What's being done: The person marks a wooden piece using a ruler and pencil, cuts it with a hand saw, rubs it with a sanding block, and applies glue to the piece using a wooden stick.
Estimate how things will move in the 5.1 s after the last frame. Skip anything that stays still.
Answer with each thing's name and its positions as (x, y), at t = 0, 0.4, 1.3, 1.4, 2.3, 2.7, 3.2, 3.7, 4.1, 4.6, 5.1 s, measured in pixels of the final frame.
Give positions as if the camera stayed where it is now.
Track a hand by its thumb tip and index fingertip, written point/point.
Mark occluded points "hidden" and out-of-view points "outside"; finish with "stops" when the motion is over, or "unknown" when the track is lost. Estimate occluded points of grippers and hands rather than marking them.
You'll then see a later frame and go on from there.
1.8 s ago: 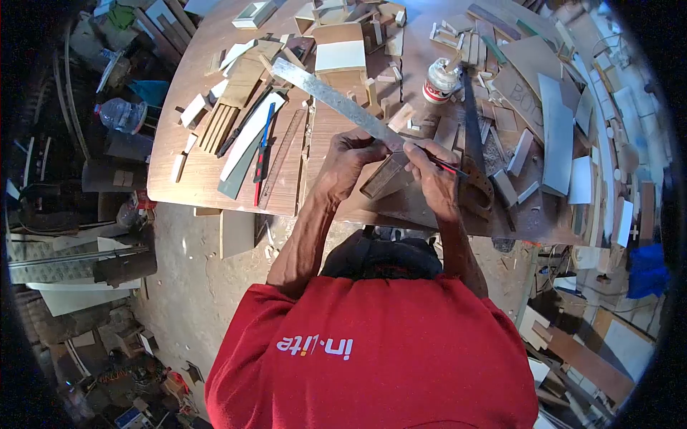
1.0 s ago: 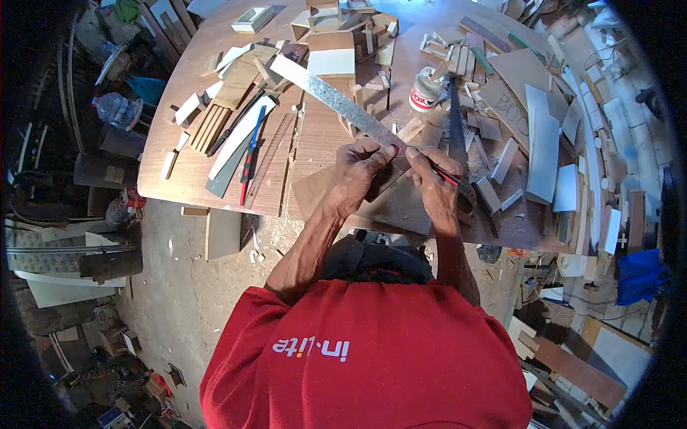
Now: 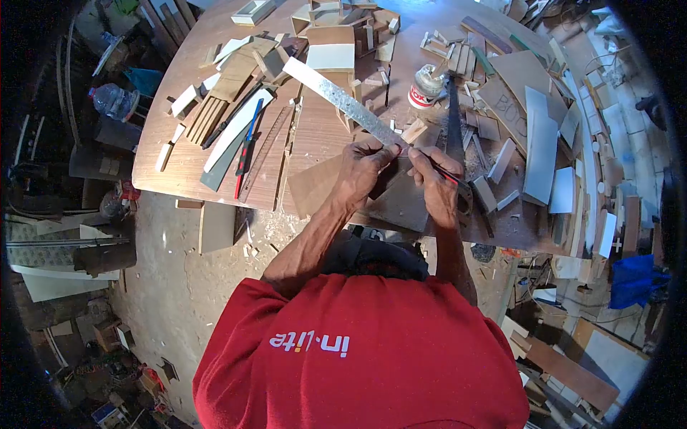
metal try square ruler: (349, 106) (347, 107) (350, 115) (349, 115) (349, 115) (342, 118) (344, 119) (341, 122) (338, 123) (312, 126) (285, 126)
red pencil: (442, 172) (442, 170) (448, 171) (447, 171) (442, 170) (440, 171) (427, 171) (428, 177) (413, 175) (402, 172) (350, 167)
small wooden piece: (413, 132) (416, 136) (409, 135) (409, 134) (407, 134) (398, 134) (398, 143) (391, 145) (388, 147) (358, 141) (318, 135)
left hand: (395, 148)/(400, 150) (399, 152)/(404, 156) (390, 159)/(394, 158) (388, 160)/(392, 158) (389, 155)/(395, 156) (384, 150)/(388, 153) (383, 158)/(386, 159) (377, 159)/(380, 160) (371, 161)/(375, 160) (345, 152)/(349, 154) (309, 148)/(311, 148)
right hand: (413, 153)/(409, 156) (413, 152)/(411, 156) (414, 150)/(411, 152) (414, 150)/(411, 154) (410, 150)/(410, 152) (426, 151)/(419, 153) (407, 152)/(404, 156) (411, 161)/(409, 163) (394, 157)/(391, 160) (384, 160)/(383, 161) (330, 154)/(332, 153)

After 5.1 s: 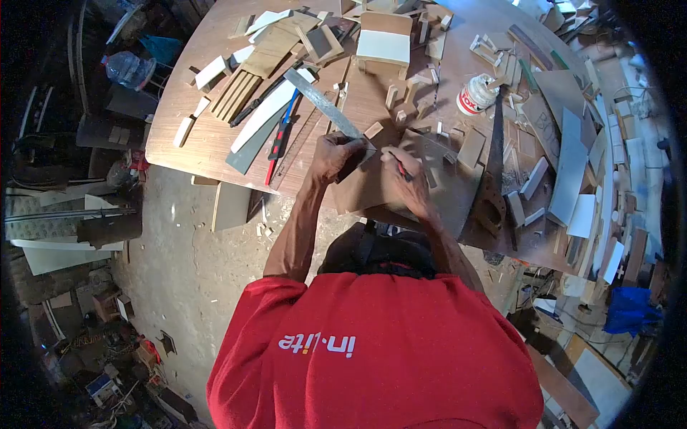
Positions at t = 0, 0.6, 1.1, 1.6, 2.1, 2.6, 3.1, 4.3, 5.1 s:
metal try square ruler: (334, 115) (341, 107) stops
red pencil: (401, 169) (383, 140) (369, 131) (356, 124) stops
hand saw with wooden handle: (495, 166) (495, 166) (495, 166) (495, 166) (500, 171) (531, 221) (506, 268) (544, 305) (516, 289)
small wooden piece: (372, 131) (319, 142) (318, 158) (348, 143) (461, 194) (475, 213) (479, 206) hidden (483, 207)
brown plywood board: (360, 188) (360, 188) (360, 188) (360, 188) (360, 188) (360, 188) (360, 188) (531, 195) (534, 190)
left hand: (362, 145)/(363, 144) (320, 146)/(317, 134) (329, 158)/(326, 158) (348, 164)/(342, 156) (446, 210)/(448, 197) (460, 221)/(465, 206) (464, 208)/(478, 193) (512, 200)/(541, 180) (469, 206)/(478, 193)
right hand: (387, 156)/(386, 153) (363, 132)/(362, 136) (367, 131)/(369, 122) (413, 174)/(420, 154) (482, 225)/(487, 212) (514, 254)/(515, 253) (488, 308)/(485, 310) (506, 336)/(503, 341) (485, 325)/(482, 329)

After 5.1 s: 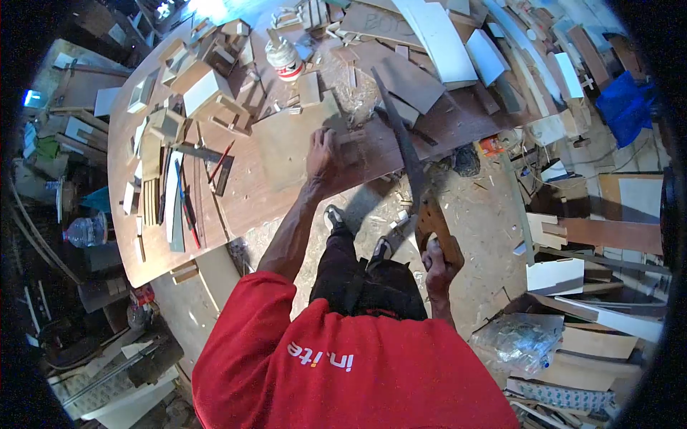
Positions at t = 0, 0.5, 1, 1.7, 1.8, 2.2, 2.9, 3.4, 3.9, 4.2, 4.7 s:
hand saw with wooden handle: (416, 180) (393, 193) (384, 201) (378, 205) (377, 206) (378, 210) (377, 209) (375, 198) (376, 207) (374, 196) (374, 198)
right hand: (435, 242)/(436, 248) (414, 252)/(416, 257) (396, 258)/(406, 241) (391, 265)/(402, 246) (391, 267)/(403, 248) (391, 273)/(401, 253) (392, 271)/(401, 253) (391, 260)/(398, 240) (392, 274)/(401, 255) (386, 251)/(394, 231) (389, 261)/(398, 241)

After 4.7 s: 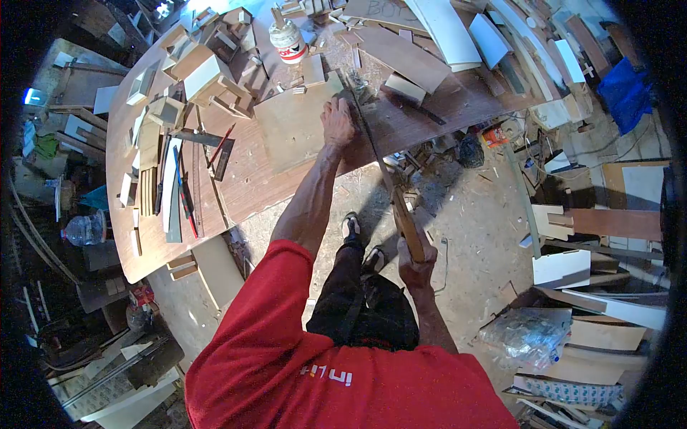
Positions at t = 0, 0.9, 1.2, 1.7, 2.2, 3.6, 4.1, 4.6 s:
hand saw with wooden handle: (384, 174) (385, 176) (383, 164) (384, 173) (388, 185) (386, 169) (380, 158) (380, 158)
right hand: (402, 241)/(410, 219) (403, 246)/(412, 225) (400, 229)/(407, 208) (403, 247)/(411, 227) (406, 259)/(414, 239) (406, 238)/(416, 216) (402, 222)/(408, 201) (404, 222)/(409, 202)

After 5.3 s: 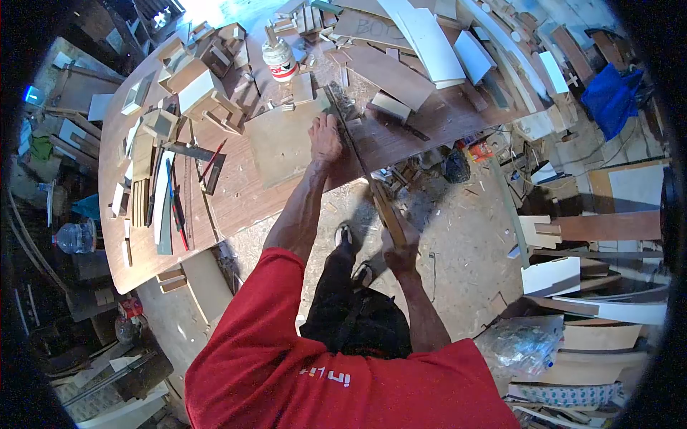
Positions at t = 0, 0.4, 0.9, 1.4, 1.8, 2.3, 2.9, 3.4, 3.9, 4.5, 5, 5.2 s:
hand saw with wooden handle: (366, 174) (365, 171) (365, 172) (394, 123) (389, 65) (387, 64) stops
small wooden piece: (353, 123) (353, 123) (355, 123) (353, 124) (342, 108) (325, 82) (282, 65) (302, 70) (299, 68) (268, 66) (273, 74) (279, 73)
sanding block: (390, 108) (390, 108) (390, 108) (390, 108) (390, 108) (390, 108) (380, 104) (354, 82) (316, 64) (314, 84) (293, 49) (281, 46)
left hand: (335, 132)/(333, 124) (336, 130)/(333, 122) (339, 134)/(333, 123) (325, 133)/(325, 118) (354, 127)/(361, 107) (314, 77)/(323, 69) (279, 66)/(280, 63) (300, 64)/(306, 66) (297, 64)/(300, 68) (259, 64)/(265, 65) (271, 71)/(273, 72) (266, 71)/(274, 73)
right hand: (388, 237)/(392, 219) (383, 229)/(388, 210) (386, 232)/(390, 214) (404, 178)/(411, 159) (406, 110)/(408, 85) (403, 121)/(407, 92) (381, 117)/(382, 94) (350, 78)/(350, 70) (315, 64)/(312, 64) (313, 81)/(309, 67) (297, 51)/(294, 38) (287, 52)/(289, 35)

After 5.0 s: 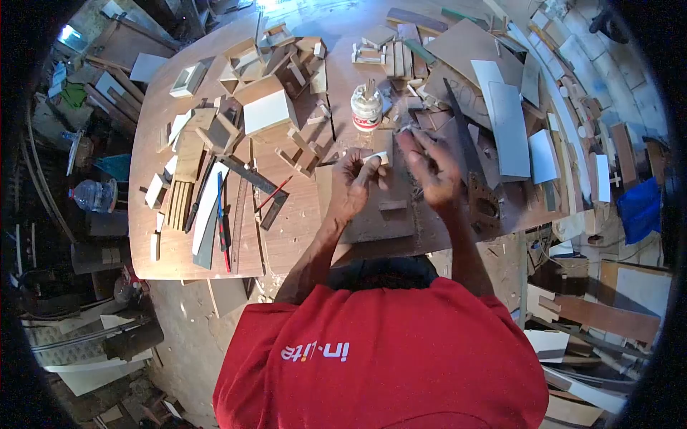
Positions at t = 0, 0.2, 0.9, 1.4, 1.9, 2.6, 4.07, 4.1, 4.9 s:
small wooden piece: (376, 159) (380, 154) (379, 157) (376, 152) (378, 155) (369, 164) (352, 139) (352, 138) (355, 133)
sanding block: (411, 152) (404, 151) (390, 149) (388, 144) (408, 155) (418, 175) (413, 181) stops
wooden glue stick: (370, 88) (370, 88) (370, 88) (370, 88) (370, 88) (370, 88) (405, 71) (409, 74) (404, 104)
left hand: (378, 160)/(378, 160) (369, 152)/(376, 156) (367, 152)/(377, 157) (372, 151)/(383, 153) (367, 150)/(383, 152) (368, 168)/(373, 169) (355, 146)/(352, 136) (353, 145)/(350, 134) (353, 141)/(325, 112)
right hand: (414, 156)/(413, 134) (407, 160)/(413, 135) (397, 161)/(399, 136) (395, 153)/(394, 133) (417, 153)/(415, 139) (411, 177)/(410, 160) (435, 44)/(438, 55) (442, 47)/(443, 59) (443, 68)/(440, 77)

